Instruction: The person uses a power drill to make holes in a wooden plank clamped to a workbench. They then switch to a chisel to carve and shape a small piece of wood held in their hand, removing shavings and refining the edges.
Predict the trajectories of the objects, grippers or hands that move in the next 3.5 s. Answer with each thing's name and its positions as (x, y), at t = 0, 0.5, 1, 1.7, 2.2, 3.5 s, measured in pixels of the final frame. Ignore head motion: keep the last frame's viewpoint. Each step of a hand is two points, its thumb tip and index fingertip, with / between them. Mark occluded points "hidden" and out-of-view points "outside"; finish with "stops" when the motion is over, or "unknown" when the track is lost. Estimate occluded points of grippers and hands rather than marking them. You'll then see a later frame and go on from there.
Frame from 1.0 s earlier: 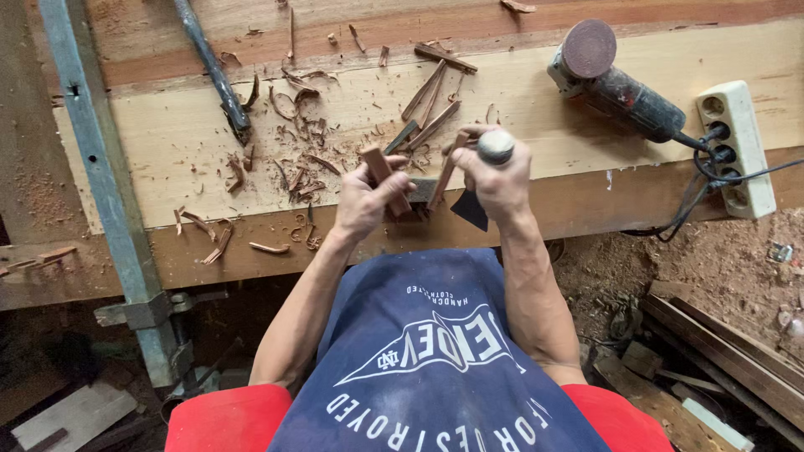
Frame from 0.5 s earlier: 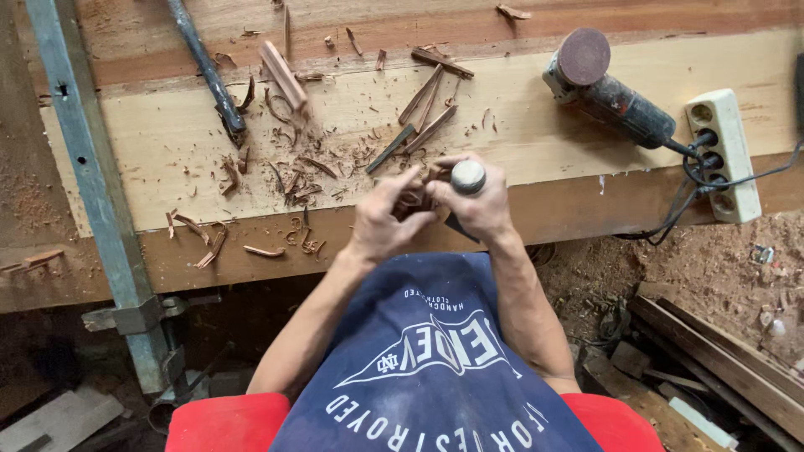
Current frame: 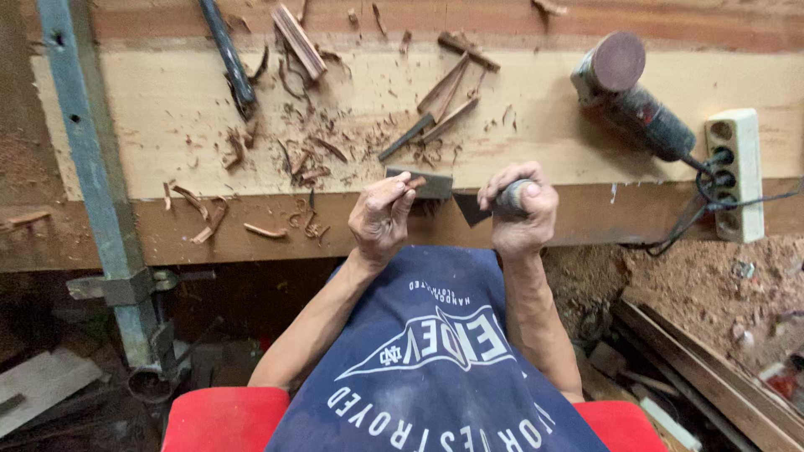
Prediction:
wide-blade chisel with grey handle: (500, 201) (483, 217) (495, 216) (488, 188) (475, 205) (463, 205)
thin small wood stick: (410, 187) (429, 197) (430, 192) stops
left hand: (410, 192)/(399, 185) (435, 216)/(429, 216) (443, 214)/(438, 211) (441, 209)/(433, 211) stops
right hand: (531, 191)/(507, 186) (530, 220)/(497, 223) (556, 238)/(514, 236) (538, 189)/(501, 190) (543, 216)/(494, 219) (498, 220)/(467, 224)

